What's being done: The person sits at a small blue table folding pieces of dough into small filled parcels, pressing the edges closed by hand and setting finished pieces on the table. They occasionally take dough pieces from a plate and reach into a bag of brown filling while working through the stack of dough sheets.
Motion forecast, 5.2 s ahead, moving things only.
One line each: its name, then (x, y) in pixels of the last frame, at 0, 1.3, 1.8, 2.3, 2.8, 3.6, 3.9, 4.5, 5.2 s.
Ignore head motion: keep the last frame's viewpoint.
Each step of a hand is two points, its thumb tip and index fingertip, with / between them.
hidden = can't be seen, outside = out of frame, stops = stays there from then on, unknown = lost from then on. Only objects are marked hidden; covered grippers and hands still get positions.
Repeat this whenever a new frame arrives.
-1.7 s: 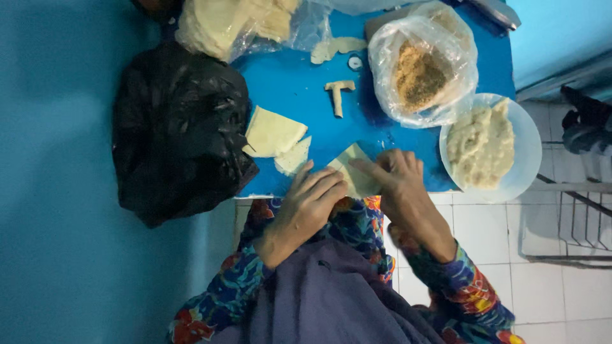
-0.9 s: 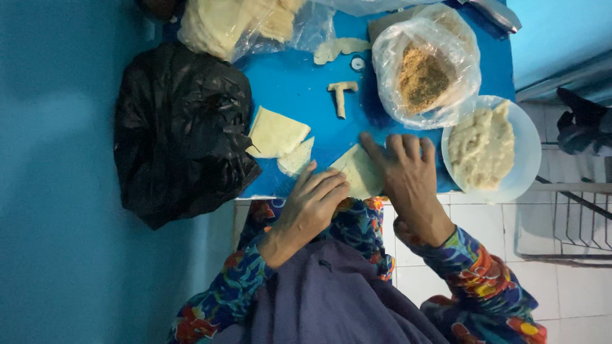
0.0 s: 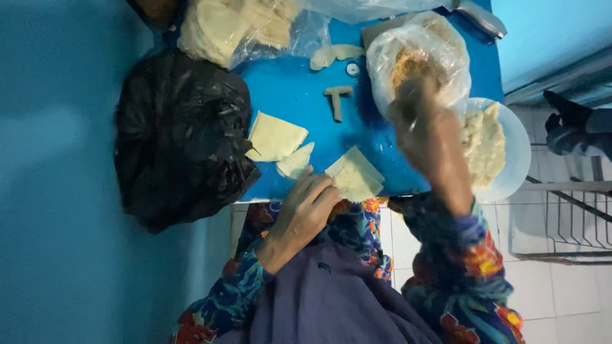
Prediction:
thin dough wrapper: (355, 175) (350, 170) (347, 166) (349, 166) (348, 167) (354, 159) (356, 145) (359, 120) (359, 120)
left hand: (338, 199)/(337, 192) (340, 204)/(347, 193) (340, 193)/(345, 180) (342, 173)/(340, 174) (341, 190)/(338, 178) (349, 195)/(338, 151) (333, 203)/(336, 176) (339, 195)/(338, 181) (335, 176)/(332, 169)
right hand: (394, 109)/(405, 98) (371, 201)/(374, 176) (361, 186)/(357, 155) (357, 179)/(352, 141) (361, 181)/(357, 155) (374, 181)/(364, 144) (358, 161)/(357, 130) (397, 87)/(404, 54) (350, 178)/(349, 158)

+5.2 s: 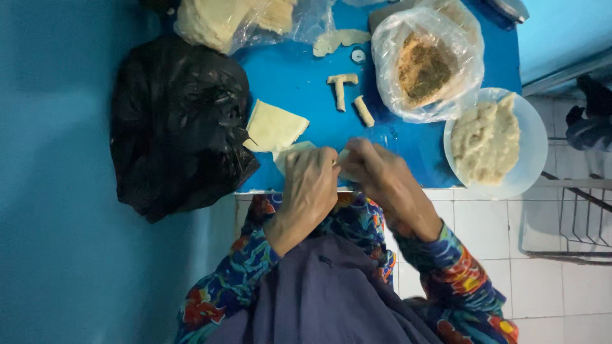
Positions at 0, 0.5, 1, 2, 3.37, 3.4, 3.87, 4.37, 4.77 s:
thin dough wrapper: (345, 164) (363, 161) (362, 162) (359, 151) (358, 145) (357, 144) (350, 95) hidden hidden
left hand: (338, 169)/(335, 161) (348, 176)/(347, 164) (337, 183)/(352, 168) (346, 157)/(349, 156) (352, 158)/(348, 121) (351, 153)/(346, 116) (338, 95)/(338, 85) outside (286, 154)/(284, 148)
right hand: (353, 171)/(353, 150) (388, 164)/(390, 146) (386, 168)/(390, 140) (366, 160)/(363, 127) (367, 165)/(366, 128) (367, 161)/(366, 124) (356, 110)/(358, 75) (391, 6)/outside (282, 144)/(265, 99)

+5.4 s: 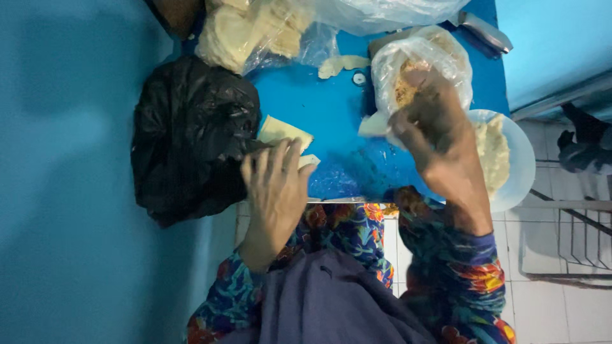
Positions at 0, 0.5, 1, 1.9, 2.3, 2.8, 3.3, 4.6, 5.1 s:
thin dough wrapper: (375, 125) (371, 185) (365, 173) (357, 183) (364, 182) (365, 182) (354, 182) (355, 172) (355, 171)
left hand: (315, 166)/(299, 139) (370, 170)/(365, 164) (349, 191)/(357, 185) (342, 203)/(349, 195) (339, 199)/(347, 191) (340, 196)/(348, 190) (338, 202)/(344, 192) (347, 194)/(354, 184) (352, 191)/(355, 187)
right hand: (393, 129)/(404, 81) (377, 168)/(382, 132) (435, 199)/(443, 169) (375, 182)/(357, 155) (413, 131)/(402, 108) (403, 81)/(414, 60) (359, 193)/(354, 174) (362, 189)/(358, 164) (367, 187)/(363, 161)

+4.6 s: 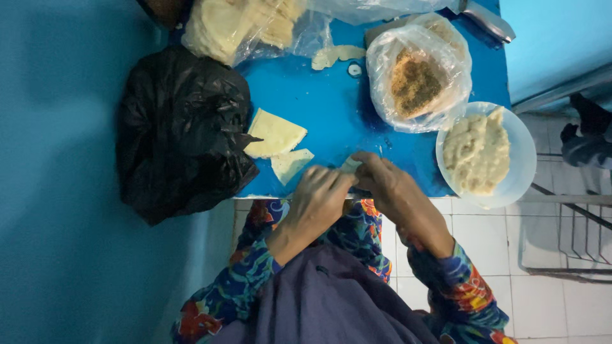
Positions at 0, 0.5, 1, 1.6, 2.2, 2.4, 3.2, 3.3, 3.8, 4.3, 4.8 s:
thin dough wrapper: (290, 165) (290, 165) (290, 165) (290, 165) (290, 165) (290, 165) (330, 170) (326, 164) (345, 173) (348, 163) (357, 167)
left hand: (343, 190)/(350, 180) (348, 186)/(351, 182) (345, 192)/(349, 180) (345, 185)/(345, 176) (341, 195)/(339, 168) (339, 173)/(325, 135) (333, 163)/(325, 152) (332, 157)/(327, 149) (347, 171)/(346, 155) (353, 179)/(350, 165) (340, 173)/(343, 150)
right hand: (358, 184)/(354, 159) (363, 183)/(359, 156) (367, 189)/(363, 164) (362, 180)/(362, 156) (369, 201)/(362, 166) (372, 176)/(367, 139) (378, 115)/(406, 56) (346, 161)/(368, 98) (358, 177)/(375, 127) (365, 174)/(383, 126) (378, 175)/(400, 138)

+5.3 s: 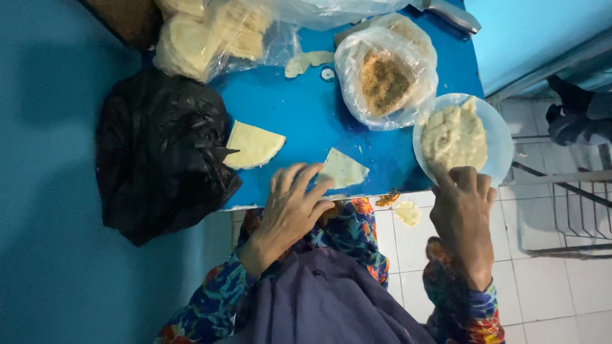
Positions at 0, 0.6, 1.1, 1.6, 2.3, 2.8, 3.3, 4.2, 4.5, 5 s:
thin dough wrapper: (342, 170) (334, 180) (340, 177) (340, 177) (331, 178) (343, 175) (335, 170) (334, 166) (335, 168) (331, 170)
left hand: (332, 205)/(329, 185) (329, 205)/(328, 193) (327, 204)/(326, 196) (321, 193)/(311, 182) (321, 193)/(313, 188) (333, 200)/(335, 181) (329, 199)/(335, 187) (330, 178)/(329, 172) (332, 172)/(328, 169) (323, 187)/(328, 171)
right hand: (437, 192)/(434, 167) (355, 182)/(327, 160) (397, 139)/(376, 117) (377, 79)/(383, 53) (354, 195)/(340, 170) (365, 176)/(362, 146) (347, 192)/(342, 155) (343, 175)/(336, 147) (343, 172)/(335, 142) (345, 179)/(337, 151)

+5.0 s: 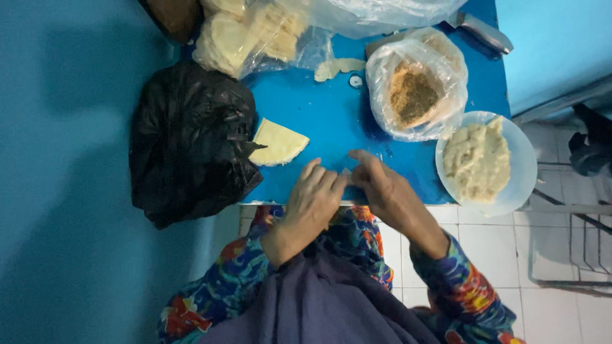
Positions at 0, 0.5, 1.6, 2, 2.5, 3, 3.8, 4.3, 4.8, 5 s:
thin dough wrapper: hidden hidden (293, 133) (355, 161) (349, 171) (352, 178) (363, 186) (353, 186) (351, 188) (353, 182)
left hand: (337, 192)/(344, 176) (329, 170)/(313, 135) (279, 148)/(268, 122) (337, 176)/(339, 166) (352, 191)/(352, 184) (351, 190)/(348, 181) (349, 211)/(351, 190) (333, 202)/(341, 193) (330, 201)/(335, 196) (336, 177)/(340, 175)
right hand: (360, 186)/(355, 157) (363, 182)/(361, 137) (308, 133)/(309, 102) (370, 173)/(386, 140) (362, 185)/(384, 155) (362, 192)/(378, 160) (385, 201)/(382, 169) (388, 200)/(359, 171) (377, 186)/(364, 156) (426, 198)/(419, 168)

